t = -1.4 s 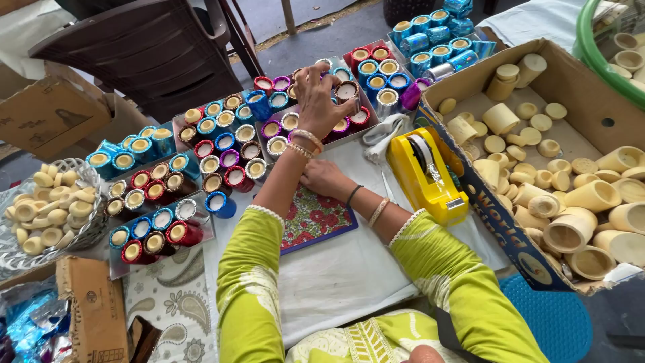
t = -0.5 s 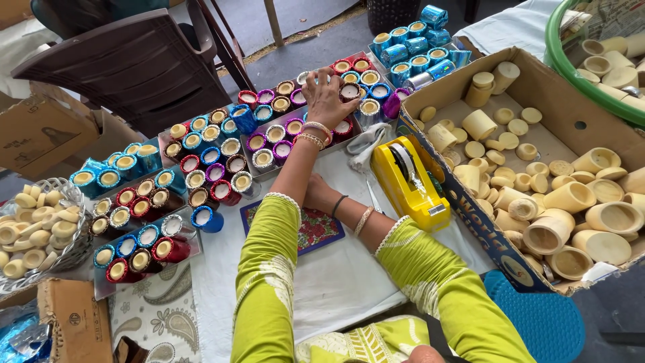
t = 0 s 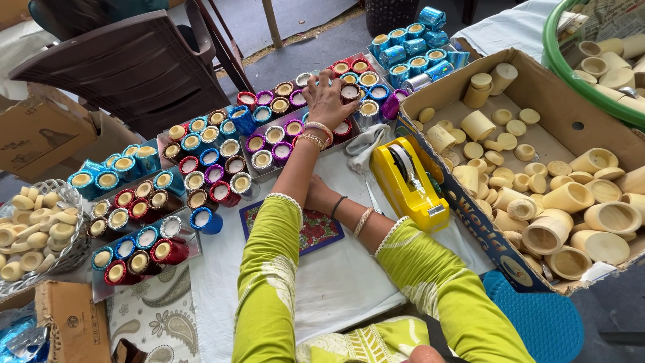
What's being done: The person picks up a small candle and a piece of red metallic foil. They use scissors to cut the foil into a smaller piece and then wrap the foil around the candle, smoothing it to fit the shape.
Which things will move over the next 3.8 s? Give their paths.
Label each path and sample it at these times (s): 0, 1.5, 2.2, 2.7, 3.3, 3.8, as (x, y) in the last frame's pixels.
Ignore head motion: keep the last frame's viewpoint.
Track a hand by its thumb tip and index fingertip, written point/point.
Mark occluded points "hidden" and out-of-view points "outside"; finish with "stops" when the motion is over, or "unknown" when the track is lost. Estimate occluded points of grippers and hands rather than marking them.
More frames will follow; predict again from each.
small pale wooden candle cup: (502, 78) (502, 78) hidden hidden (513, 82) (520, 62)
left hand: (360, 108)/(344, 85) (314, 221)/(310, 223) (310, 217)/(304, 220) stops
right hand: (288, 197)/(292, 188) (372, 110)/(368, 108) (518, 99)/(522, 60) (492, 87)/(511, 61) (503, 75)/(526, 49) (501, 73)/(516, 59)

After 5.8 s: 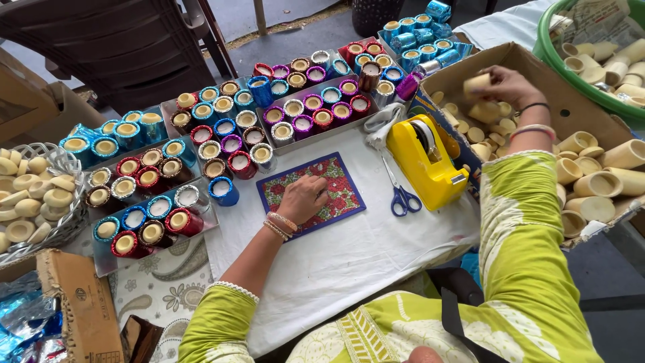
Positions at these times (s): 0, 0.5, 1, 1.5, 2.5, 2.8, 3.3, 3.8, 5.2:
small pale wooden candle cup: (478, 85) (488, 61) (488, 79) (392, 80) (317, 163) (317, 162) (308, 171) (315, 178) (298, 150)
white wiping cloth: (381, 125) (381, 125) (381, 125) (381, 125) (381, 115) (342, 113) (308, 162) (317, 164) (304, 152)
left hand: (325, 191)/(319, 192) (325, 192)/(319, 193) (324, 189)/(319, 191) (334, 183)/(331, 174) (331, 177)/(321, 159) (332, 175)/(321, 157) (322, 180)/(315, 164) (326, 186)/(326, 171) (305, 157)/(301, 150)
right hand: (472, 82)/(481, 69) (475, 81)/(480, 61) (478, 97)/(481, 79) (394, 102)/(384, 70) (391, 107)/(393, 106) (353, 121)/(354, 113) (319, 163)/(309, 159) (327, 155)/(324, 160) (308, 151)/(297, 131)

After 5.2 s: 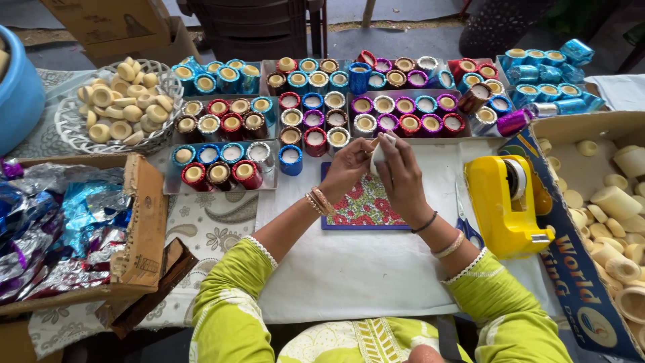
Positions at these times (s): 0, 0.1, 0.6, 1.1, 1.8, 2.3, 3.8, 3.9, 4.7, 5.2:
small pale wooden candle cup: (372, 151) (375, 151) (396, 172) (379, 175) (384, 184) (377, 173) (378, 169) (377, 172) (366, 176) (358, 179)
white wiping cloth: (379, 156) (386, 158) (396, 154) (386, 166) (396, 171) (396, 165) (434, 150) (437, 154) hidden hidden
left hand: (376, 161)/(375, 153) (378, 163)/(375, 154) (389, 182)/(389, 179) (379, 166)/(385, 158) (381, 162)/(390, 151) (387, 187)/(380, 128) (389, 186)/(388, 154) (384, 188)/(388, 158) (383, 177)/(382, 167) (252, 175)/(242, 170)
right hand: (385, 157)/(383, 134) (393, 151)/(387, 131) (404, 147)/(390, 158) (384, 159)/(380, 159) (401, 161)/(398, 160) (380, 171)/(382, 155) (424, 151)/(435, 153) (422, 159)/(434, 150) (429, 155)/(427, 149) (424, 161)/(427, 150)

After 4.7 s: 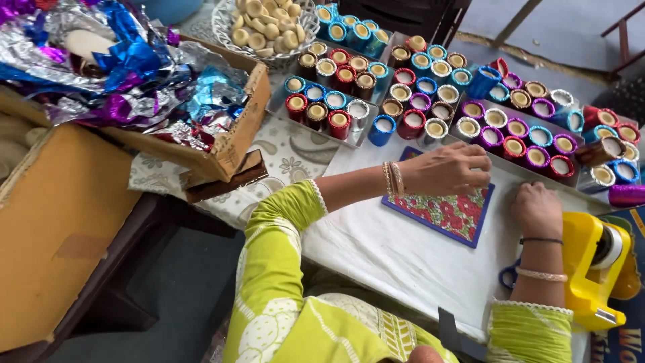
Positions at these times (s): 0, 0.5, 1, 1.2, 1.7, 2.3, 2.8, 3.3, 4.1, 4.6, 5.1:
red foil sheet with silver back: hidden hidden hidden hidden hidden (165, 92) hidden hidden (149, 71) (164, 57) (327, 151)
purple foil piece: hidden hidden hidden hidden hidden hidden hidden hidden hidden (166, 130) (301, 139)
left hand: (476, 192)/(481, 182) (362, 130)/(357, 122) (212, 74)/(215, 76) (195, 70)/(205, 71) (146, 91)/(140, 86) (146, 78)/(145, 79) (216, 131)/(209, 134) (183, 119)/(173, 104) (107, 50)/(101, 50) (98, 35)/(97, 29) (337, 187)/(338, 176)
right hand: (521, 199)/(521, 193) (512, 203)/(520, 194) (462, 203)/(457, 199) (415, 240)/(413, 240) (409, 232)/(404, 233) (408, 230)/(402, 231) (405, 236)/(400, 234) (373, 230)/(366, 223) (367, 224)/(361, 222) (365, 215)/(359, 218) (349, 158)/(354, 122)

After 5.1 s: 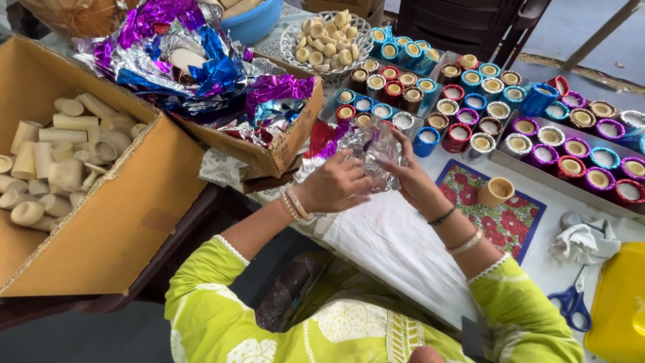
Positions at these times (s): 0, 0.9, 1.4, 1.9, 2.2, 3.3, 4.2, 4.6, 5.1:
red foil sheet with silver back: (361, 153) (372, 162) (384, 157) (384, 158) (386, 158) (383, 165) stops
purple foil piece: (338, 141) (342, 151) (294, 116) (280, 87) (252, 79) hidden hidden hidden hidden
left hand: (367, 187)/(368, 176) (326, 179)/(324, 168) (293, 137)/(293, 126) (271, 99)/(269, 71) (246, 80)/(250, 73) (238, 113)/(214, 106) (211, 126)/(211, 125) (220, 117)/(214, 115) (209, 109)/(203, 120)
right hand: (381, 161)/(389, 128) (399, 163)/(400, 140) (417, 159)/(414, 136) (416, 160)/(413, 139) (417, 160)/(413, 142) (414, 164)/(410, 151) (414, 166)/(409, 152) (414, 165)/(409, 152) (414, 162)/(409, 146)

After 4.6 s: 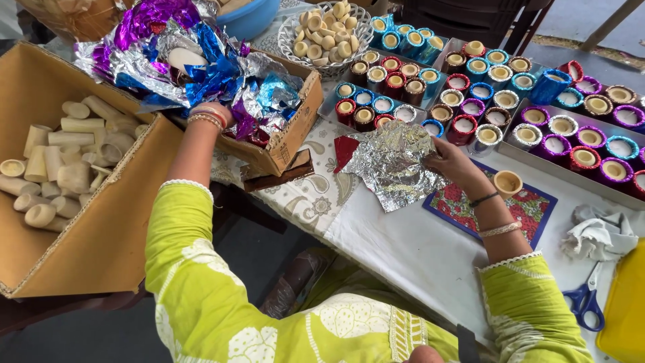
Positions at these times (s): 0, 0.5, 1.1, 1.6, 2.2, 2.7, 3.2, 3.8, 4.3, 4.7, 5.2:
red foil sheet with silver back: (391, 162) (390, 160) (392, 162) (479, 164) (506, 164) (512, 155) (534, 165) (548, 167) (561, 122) (560, 104) (551, 110)
left hand: (226, 114)/(221, 113) (215, 107)/(210, 119) (234, 119)/(228, 96) (246, 116)/(240, 116) (237, 127)/(226, 126) (280, 96)/(272, 96) (489, 154)/(514, 144) (469, 183)/(517, 146) (476, 171)/(512, 111) (490, 149)/(500, 96) (487, 145)/(503, 94)
right hand: (422, 160)/(417, 146) (422, 156)/(417, 141) (425, 158)/(421, 143) (510, 145)/(507, 141) (551, 152)/(553, 156) (551, 138)/(551, 138) (570, 143)/(571, 140) (622, 130)/(620, 132) outside (587, 131)/(622, 114) (619, 124)/(641, 113)

